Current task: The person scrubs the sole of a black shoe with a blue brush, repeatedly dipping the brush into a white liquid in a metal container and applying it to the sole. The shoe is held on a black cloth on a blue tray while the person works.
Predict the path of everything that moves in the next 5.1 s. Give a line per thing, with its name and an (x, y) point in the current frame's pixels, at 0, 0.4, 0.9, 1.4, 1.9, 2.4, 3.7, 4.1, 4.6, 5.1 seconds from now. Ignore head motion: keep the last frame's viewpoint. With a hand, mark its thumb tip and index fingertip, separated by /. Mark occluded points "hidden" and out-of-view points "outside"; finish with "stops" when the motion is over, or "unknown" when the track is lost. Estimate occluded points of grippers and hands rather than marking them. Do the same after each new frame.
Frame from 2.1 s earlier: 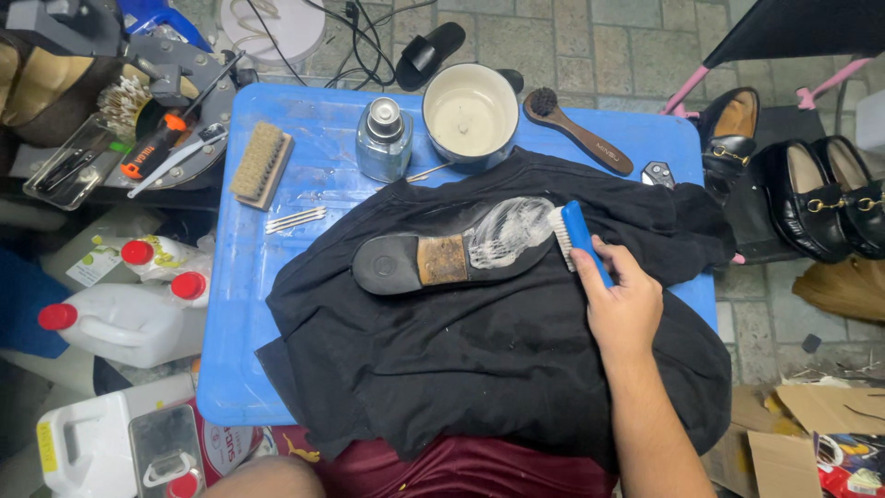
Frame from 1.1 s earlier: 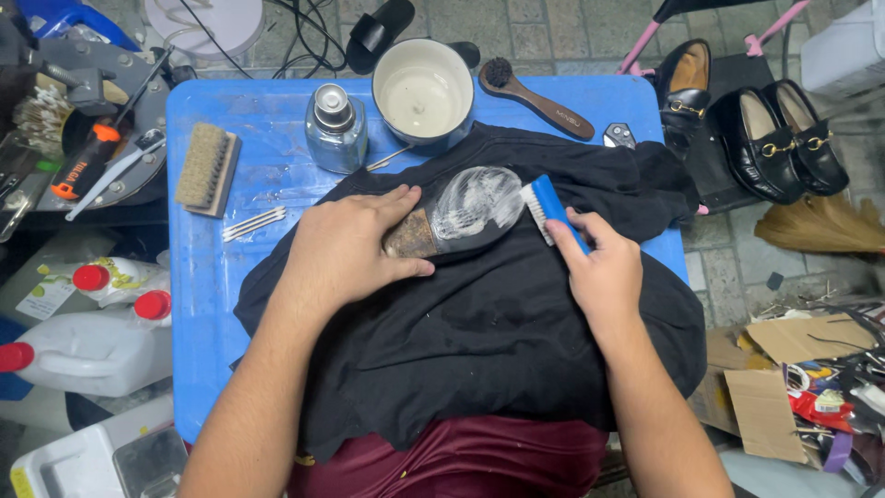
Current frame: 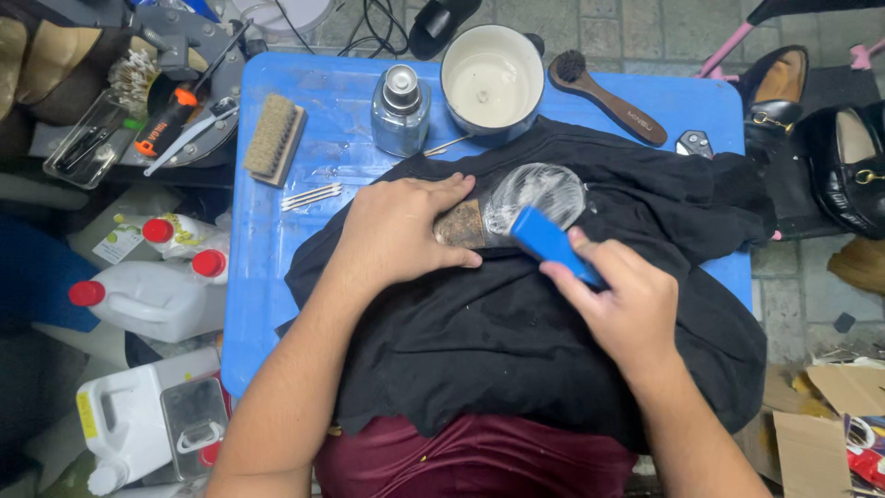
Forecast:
blue scrub brush: (560, 250) (594, 197) (594, 191) (539, 221) (548, 180) (531, 243) (546, 84) (586, 207) (547, 226) (537, 204)
left hand: (472, 267)/(467, 181) (473, 269)/(466, 179) (469, 269)/(464, 182) (474, 272)/(451, 198) (476, 274)/(453, 199) (476, 275)/(452, 200) (482, 274)/(468, 204) stops
right hand: (557, 259)/(584, 229) (590, 221)/(600, 183) (589, 215)/(599, 175) (538, 234)/(525, 195) (536, 211)/(530, 171) (540, 253)/(531, 216) (549, 105)/(552, 70) (580, 230)/(574, 183) (563, 241)/(559, 199) (549, 224)/(547, 189)

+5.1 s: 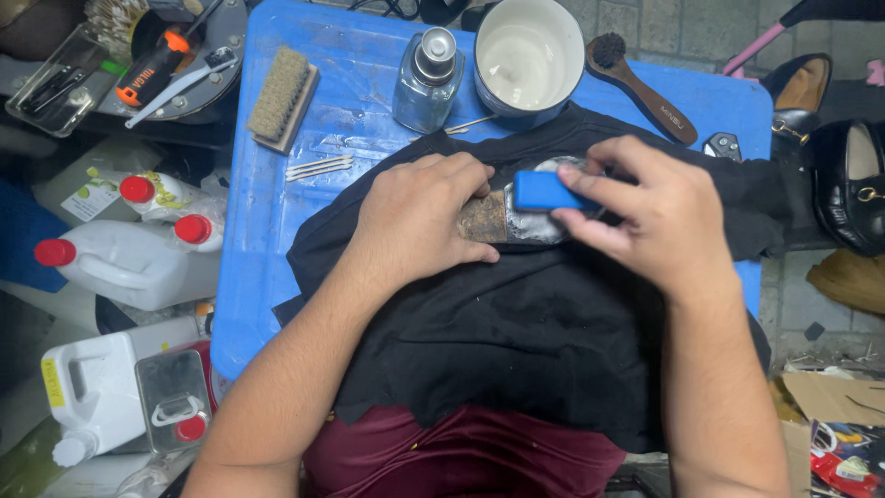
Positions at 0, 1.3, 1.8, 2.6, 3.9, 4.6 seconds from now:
blue scrub brush: (560, 192) (558, 198) (578, 198) (562, 220) (620, 183) (619, 215)
right hand: (570, 214)/(574, 177) (568, 221)/(566, 183) (574, 219)/(565, 181) (560, 230)/(557, 191) (604, 214)/(613, 169) (601, 242)/(616, 202)

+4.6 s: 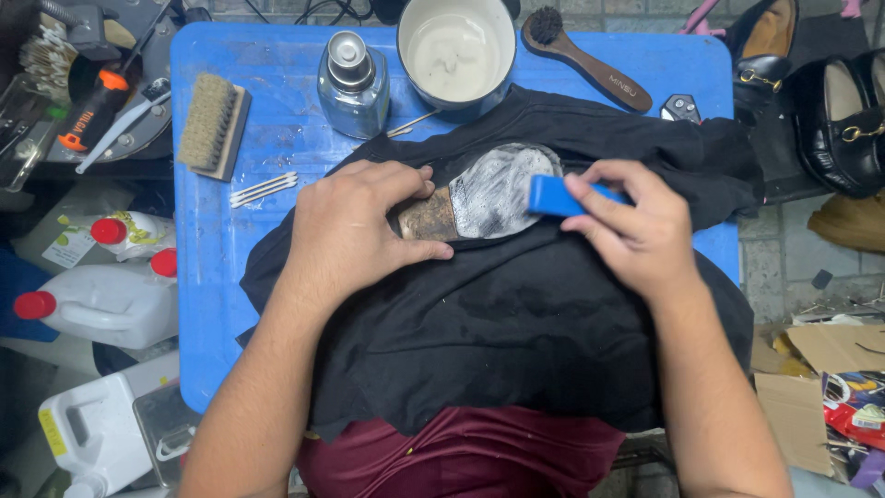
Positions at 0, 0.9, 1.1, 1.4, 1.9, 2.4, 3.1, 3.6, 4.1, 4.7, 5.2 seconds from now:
blue scrub brush: (574, 198) (572, 215) (584, 174) (581, 169) (538, 164) (517, 202) (517, 190) (503, 203) (526, 187) (581, 169) (564, 203)
left hand: (444, 258)/(419, 189) (447, 255)/(425, 183) (446, 257)/(423, 189) (444, 259)/(419, 192) (441, 263)/(421, 194) (445, 263)/(422, 192) (440, 262)/(418, 189) (439, 254)/(425, 188) (427, 256)/(425, 186) (433, 247)/(428, 185) (423, 252)/(426, 186)
right hand: (560, 228)/(567, 184) (573, 222)/(590, 186) (574, 197)/(588, 166) (567, 193)/(580, 158) (546, 190)/(555, 152) (524, 211)/(509, 175) (513, 208)/(489, 178) (523, 221)/(498, 196) (511, 222)/(491, 195) (555, 201)/(552, 165) (568, 228)/(568, 189)

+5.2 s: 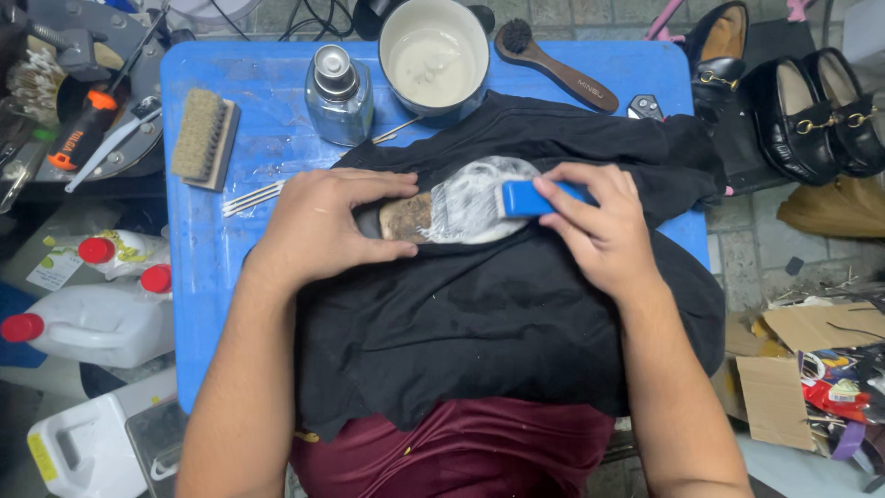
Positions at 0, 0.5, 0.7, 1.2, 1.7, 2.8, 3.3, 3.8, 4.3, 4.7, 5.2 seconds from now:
blue scrub brush: (543, 198) (550, 167) (560, 218) (552, 228) (537, 169) (576, 206) (556, 189) (530, 165) (542, 198) (529, 233) (510, 158)
right hand: (549, 222)/(546, 184) (553, 193)/(557, 157) (562, 243)/(561, 202) (551, 251)/(552, 215) (543, 190)/(542, 154) (578, 222)/(577, 186) (553, 211)/(557, 174) (536, 188)/(534, 149) (536, 221)/(535, 182) (536, 256)/(528, 219) (508, 183)/(499, 142)

